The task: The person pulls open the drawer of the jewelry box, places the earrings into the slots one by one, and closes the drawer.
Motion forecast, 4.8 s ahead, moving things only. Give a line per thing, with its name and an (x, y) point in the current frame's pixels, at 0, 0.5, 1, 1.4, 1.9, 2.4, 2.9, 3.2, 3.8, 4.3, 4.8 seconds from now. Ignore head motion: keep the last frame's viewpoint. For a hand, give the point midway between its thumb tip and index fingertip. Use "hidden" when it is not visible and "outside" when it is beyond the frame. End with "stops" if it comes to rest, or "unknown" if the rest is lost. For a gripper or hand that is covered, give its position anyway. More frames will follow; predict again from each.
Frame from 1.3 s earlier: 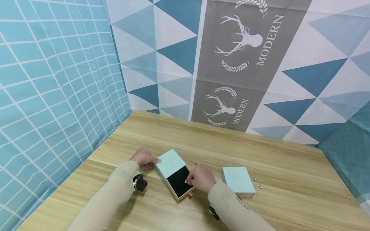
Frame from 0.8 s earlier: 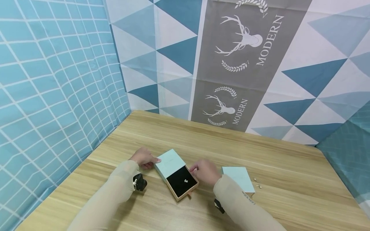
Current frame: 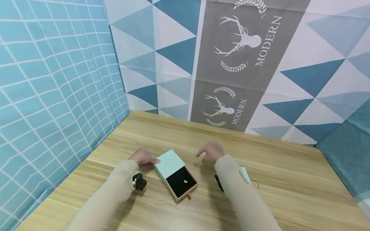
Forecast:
right hand: (198, 161) (193, 161) (191, 165) (191, 166) (190, 167) (192, 167) (193, 165) (193, 166) (193, 164) (194, 164) (192, 167)

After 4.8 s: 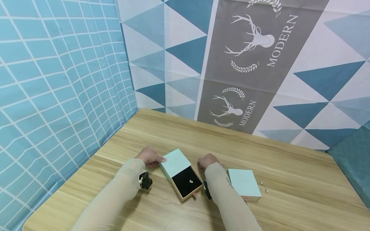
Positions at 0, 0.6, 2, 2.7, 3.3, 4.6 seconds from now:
right hand: (199, 167) (197, 167) (190, 167) (185, 177) (183, 175) (185, 179)

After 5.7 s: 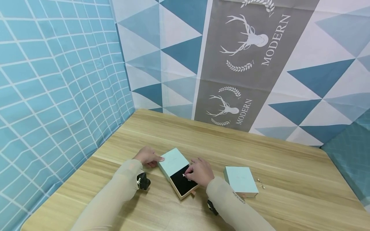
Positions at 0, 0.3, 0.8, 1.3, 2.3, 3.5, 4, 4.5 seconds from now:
right hand: (183, 178) (187, 178) (191, 190) (195, 200) (187, 196) (185, 193) (184, 190) (182, 189)

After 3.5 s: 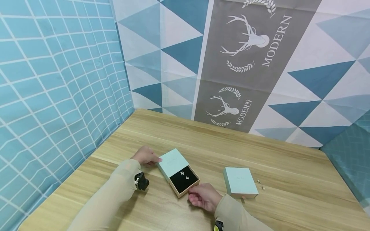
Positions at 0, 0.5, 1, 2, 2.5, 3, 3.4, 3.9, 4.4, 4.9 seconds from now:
mint jewelry box with sliding drawer: (177, 172) (177, 171) (176, 170) (174, 166) (173, 164) (173, 164) (172, 164) (176, 162) stops
left hand: (155, 163) (155, 163) (154, 163) (154, 162) (155, 163) (154, 163) (154, 162) (152, 160) (166, 146) (205, 159)
right hand: (185, 194) (183, 191) (182, 190) (177, 182) (176, 180) (174, 178) (174, 179) (193, 192) (219, 199) (245, 204)

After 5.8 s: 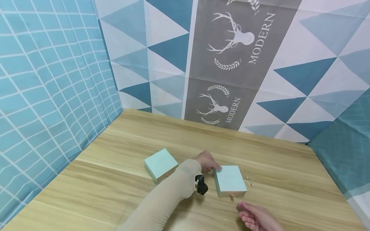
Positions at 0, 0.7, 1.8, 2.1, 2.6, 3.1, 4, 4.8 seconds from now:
right hand: (236, 207) (228, 199) (230, 199) (230, 200) (230, 200) (230, 200) (230, 201) (232, 206)

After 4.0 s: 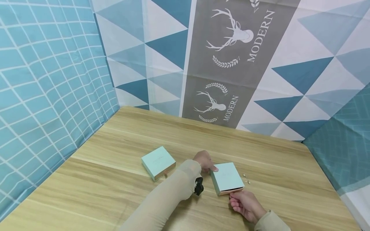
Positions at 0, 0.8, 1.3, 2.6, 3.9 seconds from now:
right hand: (227, 199) (229, 204) (230, 206) (231, 209) (233, 216)

